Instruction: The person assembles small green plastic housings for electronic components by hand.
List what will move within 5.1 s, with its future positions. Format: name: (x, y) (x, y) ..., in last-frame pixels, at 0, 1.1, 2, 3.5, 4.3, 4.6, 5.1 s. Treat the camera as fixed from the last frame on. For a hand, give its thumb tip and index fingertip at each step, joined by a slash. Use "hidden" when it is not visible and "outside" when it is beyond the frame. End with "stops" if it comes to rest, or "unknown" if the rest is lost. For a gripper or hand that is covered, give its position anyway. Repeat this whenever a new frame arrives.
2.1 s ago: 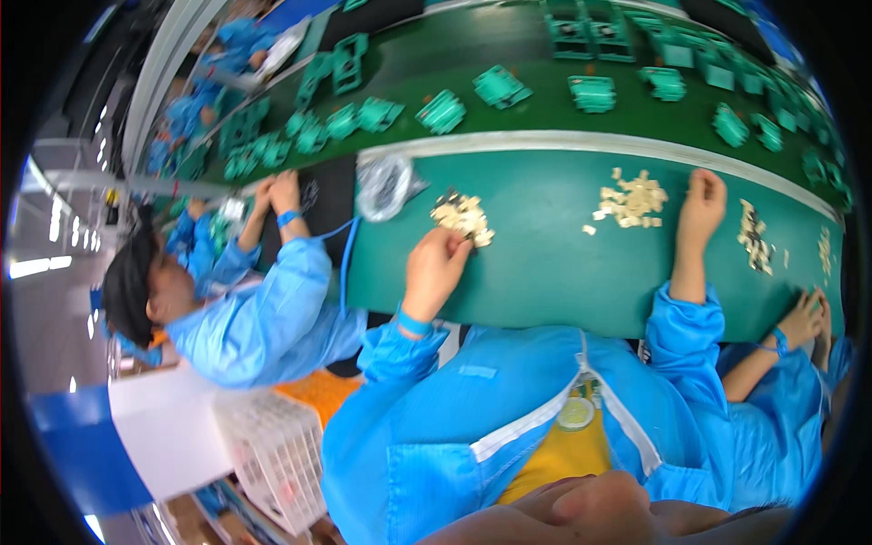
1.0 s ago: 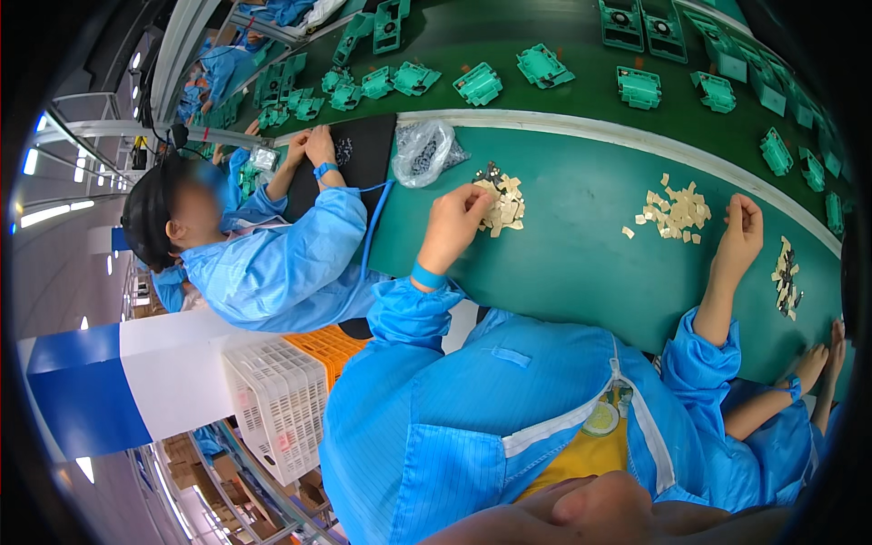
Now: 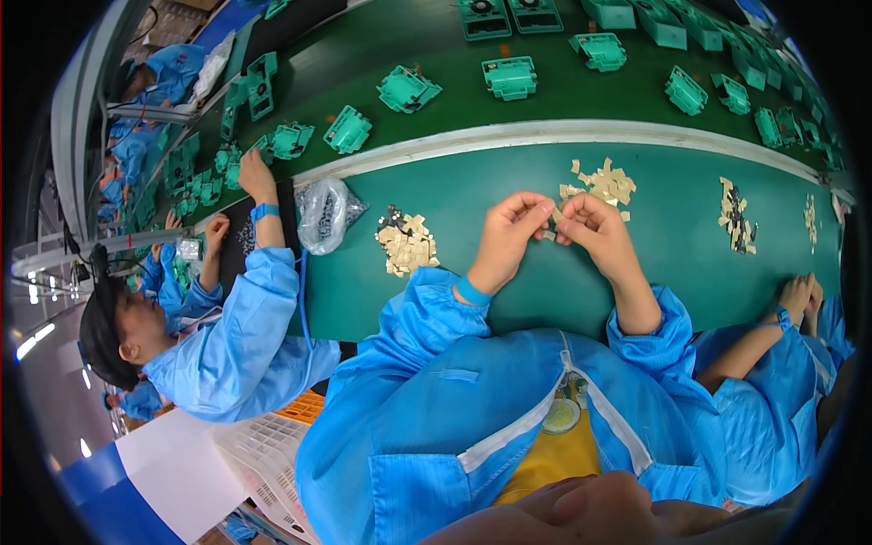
small black adhesive pad: (555, 217) (561, 207) (570, 205) (570, 205) (567, 207) (572, 206) (602, 187)
left hand: (545, 205)/(552, 204) (555, 214)/(556, 207) (550, 210)/(549, 206) (561, 212)/(559, 205) stops
right hand: (561, 222)/(562, 217) (567, 215)/(566, 210) (583, 208)/(585, 205) (578, 205)/(577, 201) (573, 214)/(575, 207) (583, 208)/(584, 203) (602, 187)/(606, 187)

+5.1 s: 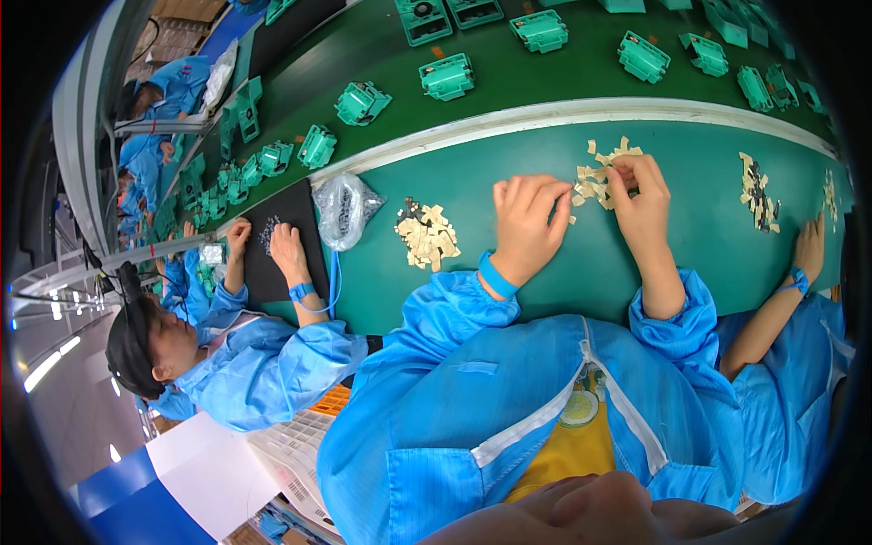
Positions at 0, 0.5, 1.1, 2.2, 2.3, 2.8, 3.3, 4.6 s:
green plastic housing with orange ribbon cable: (781, 86) (781, 86) (781, 86) (675, 158) (620, 248) (589, 273) (581, 252) (585, 262)
small black adhesive pad: (609, 169) (573, 204) (637, 182) hidden hidden (644, 222) (609, 271) (628, 272)
left hand: (564, 197)/(565, 189) (561, 219)/(573, 210) (572, 230)/(570, 210) (569, 209)/(564, 197) (557, 210)/(553, 197) (586, 292)/(608, 247) (589, 279)/(598, 234) (605, 204)/(609, 197)
right hand: (608, 169)/(613, 169) (581, 197)/(579, 212) (644, 181)/(640, 181) (701, 155)/(708, 112) (632, 227)/(638, 160) (652, 223)/(652, 221) (619, 272)/(630, 274) (635, 269)/(646, 269)

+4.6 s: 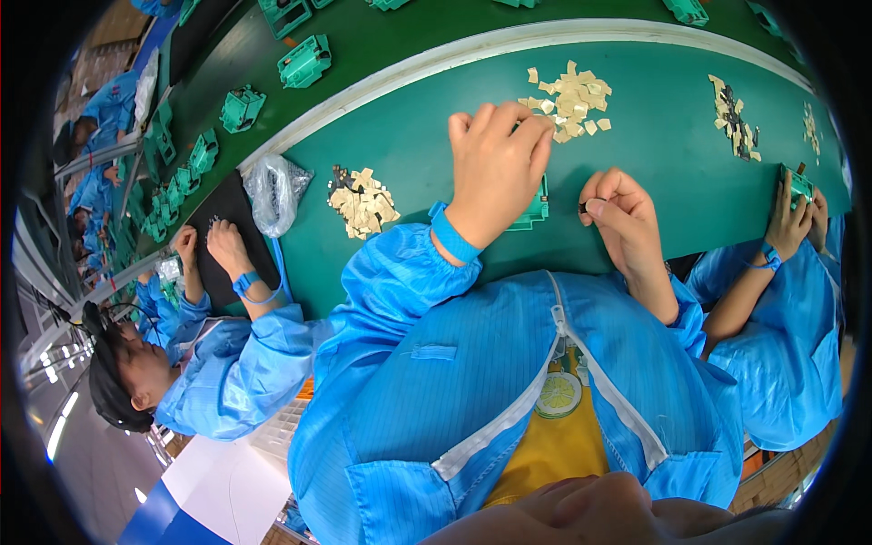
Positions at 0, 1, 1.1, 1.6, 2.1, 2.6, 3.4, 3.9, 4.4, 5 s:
green plastic housing with orange ribbon cable: (533, 203) (533, 193) (532, 193) (533, 191) (533, 191) (533, 193) (526, 205) (524, 209) (515, 208) (513, 207)
small black adhesive pad: (583, 207) (572, 210) (571, 210) (569, 209) (569, 208) (567, 208) (556, 218) (545, 229) (530, 231) (526, 230)
left hand: (546, 136)/(549, 129) (536, 216)/(546, 180) (537, 216)/(547, 180) (538, 219)/(547, 181) (537, 218)/(546, 181) (537, 220)/(547, 182) (542, 239)/(536, 178) (526, 244)/(530, 185) (508, 239)/(515, 185) (504, 239)/(513, 187)
right hand: (590, 204)/(604, 203) (562, 217)/(580, 211) (561, 217)/(579, 212) (558, 216)/(579, 212) (557, 214)/(577, 211) (557, 212)/(575, 211) (565, 215)/(569, 214) (553, 229)/(560, 231) (540, 233)/(552, 230) (538, 232)/(548, 230)

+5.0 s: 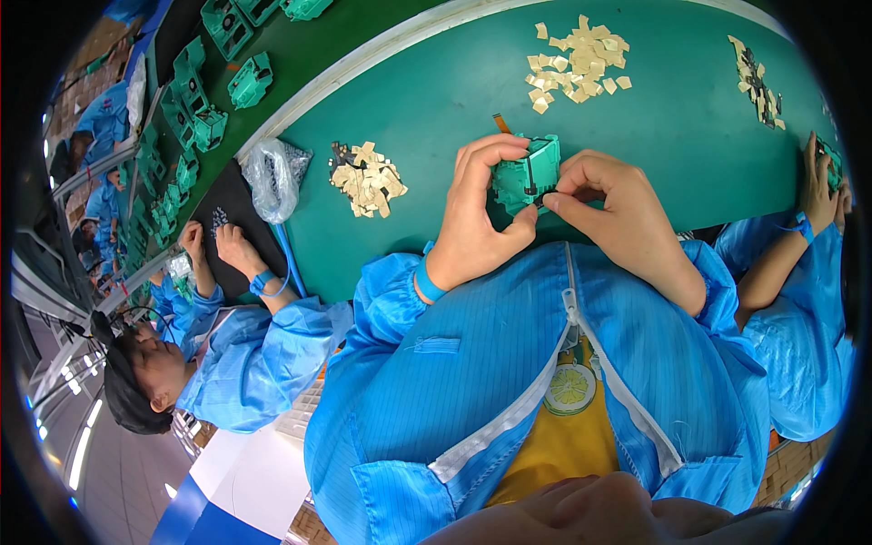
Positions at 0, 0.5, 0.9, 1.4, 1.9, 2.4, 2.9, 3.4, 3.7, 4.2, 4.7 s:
green plastic housing with orange ribbon cable: (526, 174) (524, 174) (531, 166) (528, 165) (582, 46) outside outside stops
small black adhesive pad: (541, 199) (540, 199) (545, 181) hidden hidden hidden hidden hidden hidden hidden hidden
left hand: (518, 210)/(523, 153) (517, 210)/(522, 153) (536, 208)/(528, 135) (550, 199)/(530, 138) (517, 199)/(497, 157) (434, 182)/(421, 165) (423, 175)/(411, 160) (367, 186)/(359, 181) (347, 194)/(340, 195) (381, 186)/(369, 183) (387, 182)/(375, 182)
right hand: (553, 200)/(564, 198) (552, 199)/(565, 196) (553, 171)/(565, 149) (560, 158)/(552, 129) (630, 55)/(624, 20) unknown

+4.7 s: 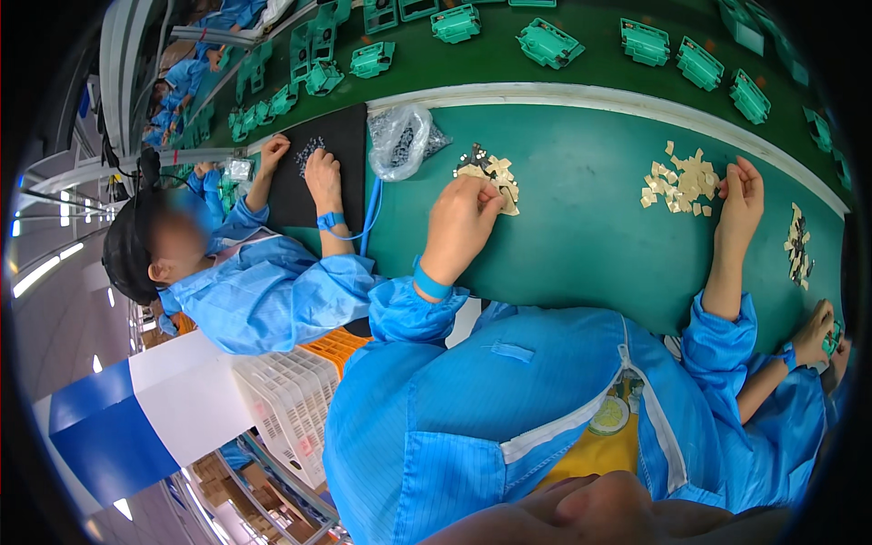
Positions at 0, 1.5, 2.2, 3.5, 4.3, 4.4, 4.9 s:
small black adhesive pad: (499, 192) (655, 184) (657, 187) (658, 176) (654, 180) (654, 182) (653, 187)
left hand: (500, 201)/(490, 196) (650, 191)/(652, 179) (647, 192)/(651, 184) (646, 184)/(650, 173) (643, 189)/(646, 182) stops
right hand: (732, 166)/(734, 156) (660, 192)/(656, 184) (660, 194)/(655, 190) (671, 187)/(664, 177) (656, 191)/(659, 184) stops

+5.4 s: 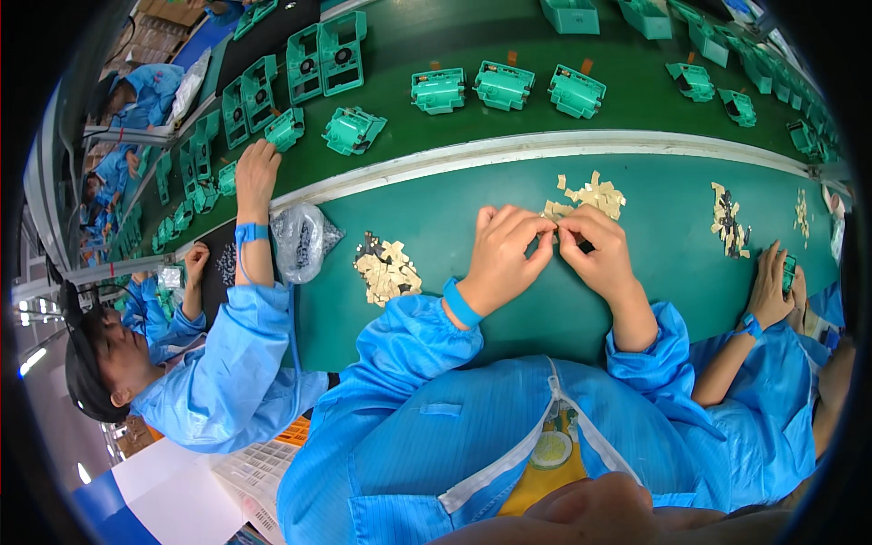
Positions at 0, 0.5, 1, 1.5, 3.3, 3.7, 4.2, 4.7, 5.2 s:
small black adhesive pad: (557, 228) (557, 226) (559, 229) (590, 213) hidden hidden (587, 266) (591, 266) hidden
left hand: (546, 235)/(548, 229) (546, 235)/(548, 230) (546, 238)/(548, 232) (542, 235)/(542, 229) (571, 238)/(567, 229) (554, 251)/(538, 259) (567, 264)/(553, 267) (569, 262)/(556, 268) (570, 291)/(559, 284)
right hand: (563, 233)/(561, 225) (563, 234)/(561, 224) (565, 234)/(564, 225) (589, 217)/(588, 213) (615, 206)/(619, 208) (610, 229)/(605, 245) (597, 244)/(594, 263) (600, 255)/(598, 269) (768, 119)/(781, 114)

